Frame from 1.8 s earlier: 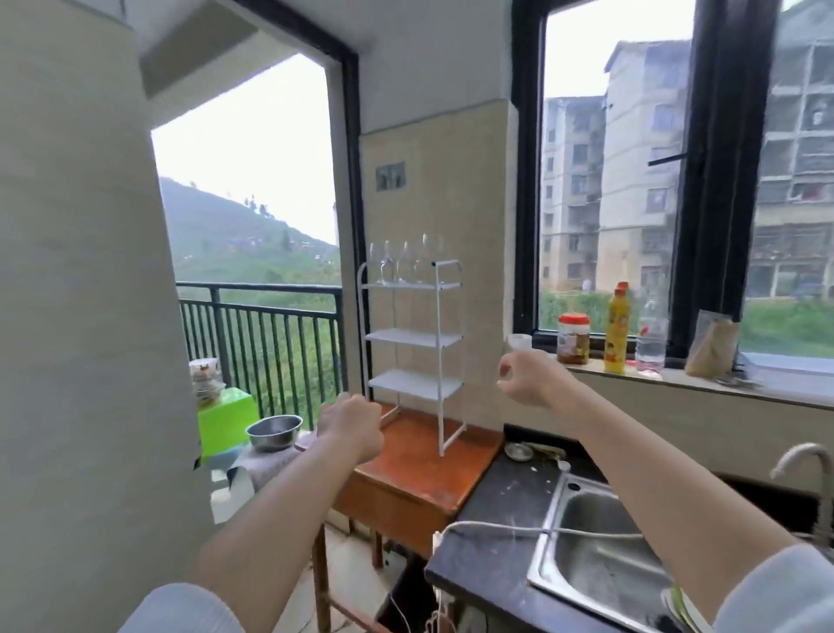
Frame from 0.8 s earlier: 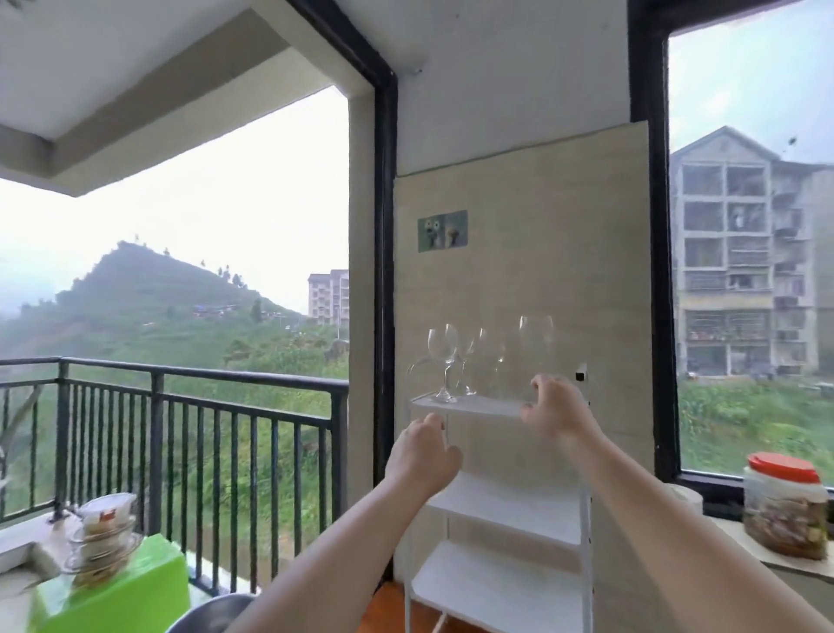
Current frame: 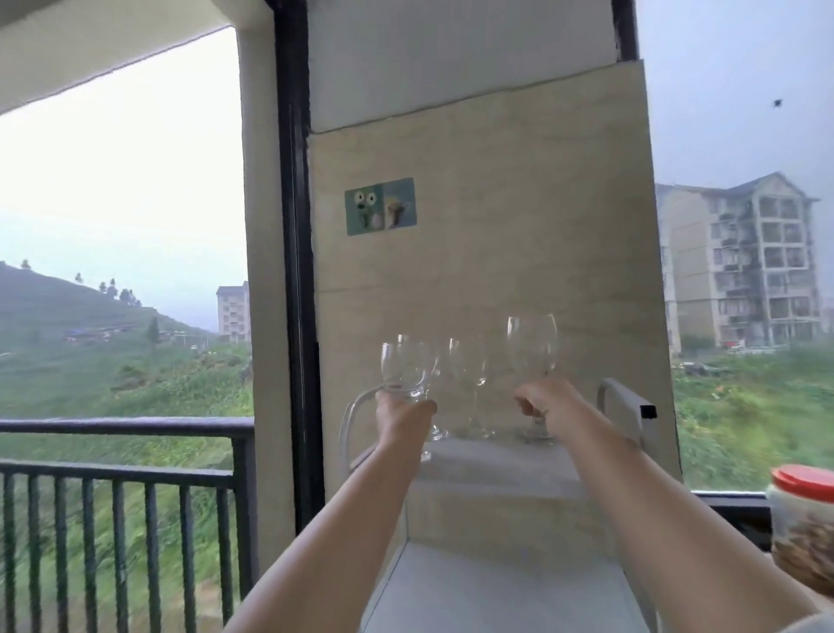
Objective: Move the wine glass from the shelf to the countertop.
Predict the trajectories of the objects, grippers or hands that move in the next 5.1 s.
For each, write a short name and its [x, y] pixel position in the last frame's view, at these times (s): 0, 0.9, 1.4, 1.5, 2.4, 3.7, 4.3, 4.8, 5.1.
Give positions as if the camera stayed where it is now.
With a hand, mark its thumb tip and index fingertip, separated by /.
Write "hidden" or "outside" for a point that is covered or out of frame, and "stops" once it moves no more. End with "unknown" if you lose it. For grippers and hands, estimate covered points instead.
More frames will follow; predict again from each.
small clear wine glass: [407, 392] outside hidden hidden hidden hidden hidden hidden hidden
left hand: [427, 410]/[422, 396] outside unknown

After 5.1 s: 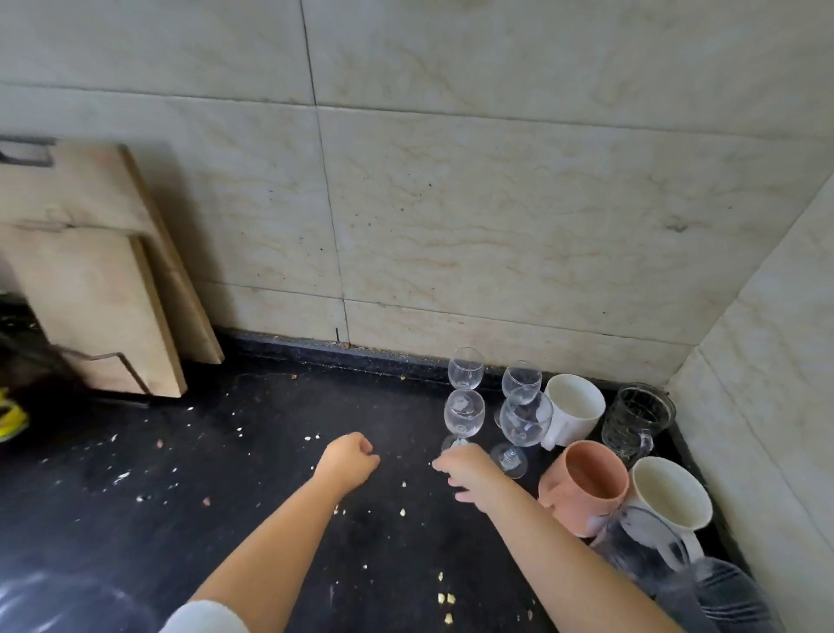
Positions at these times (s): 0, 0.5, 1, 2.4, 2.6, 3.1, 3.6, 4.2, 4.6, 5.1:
left hand: [374, 456]/[367, 450] outside unknown
right hand: [435, 467]/[435, 466] outside unknown

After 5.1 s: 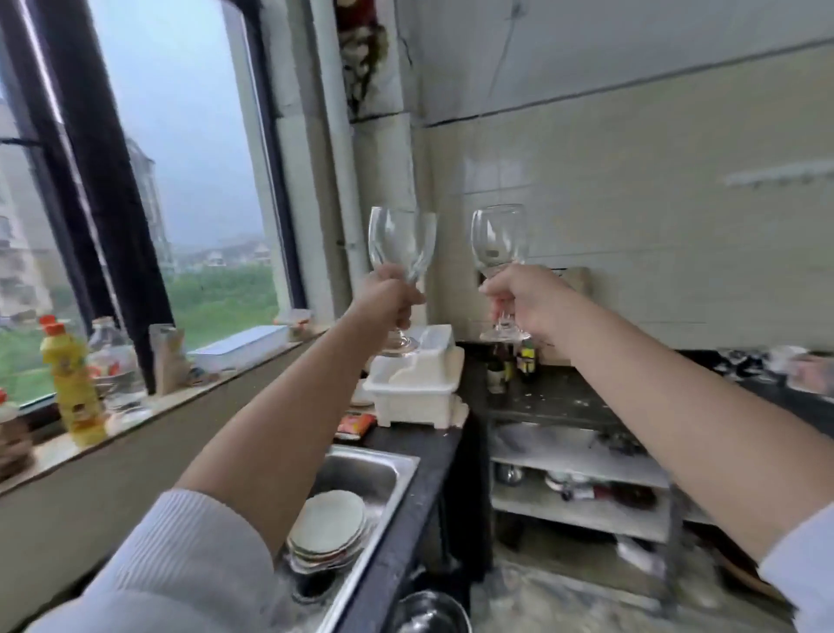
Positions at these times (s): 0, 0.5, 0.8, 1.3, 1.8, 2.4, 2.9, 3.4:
small clear wine glass: [400, 273] [661, 281] [716, 250] [812, 278] [795, 316] [774, 356] stops
small clear wine glass: [500, 268] [753, 270] [814, 246] outside outside [804, 365] [800, 374] [800, 366]
left hand: [413, 306]/[401, 288] [669, 302]/[667, 287] [723, 269]/[720, 256] [832, 282]/[821, 272] [807, 324]/[805, 312] [785, 363]/[763, 351] [782, 373]/[758, 356] [780, 350]/[766, 346]
right hand: [479, 298]/[488, 289] [728, 293]/[733, 282] [786, 265]/[789, 250] outside [833, 316]/outside [793, 370]/[804, 363] [793, 379]/[800, 372] [801, 365]/[810, 358]

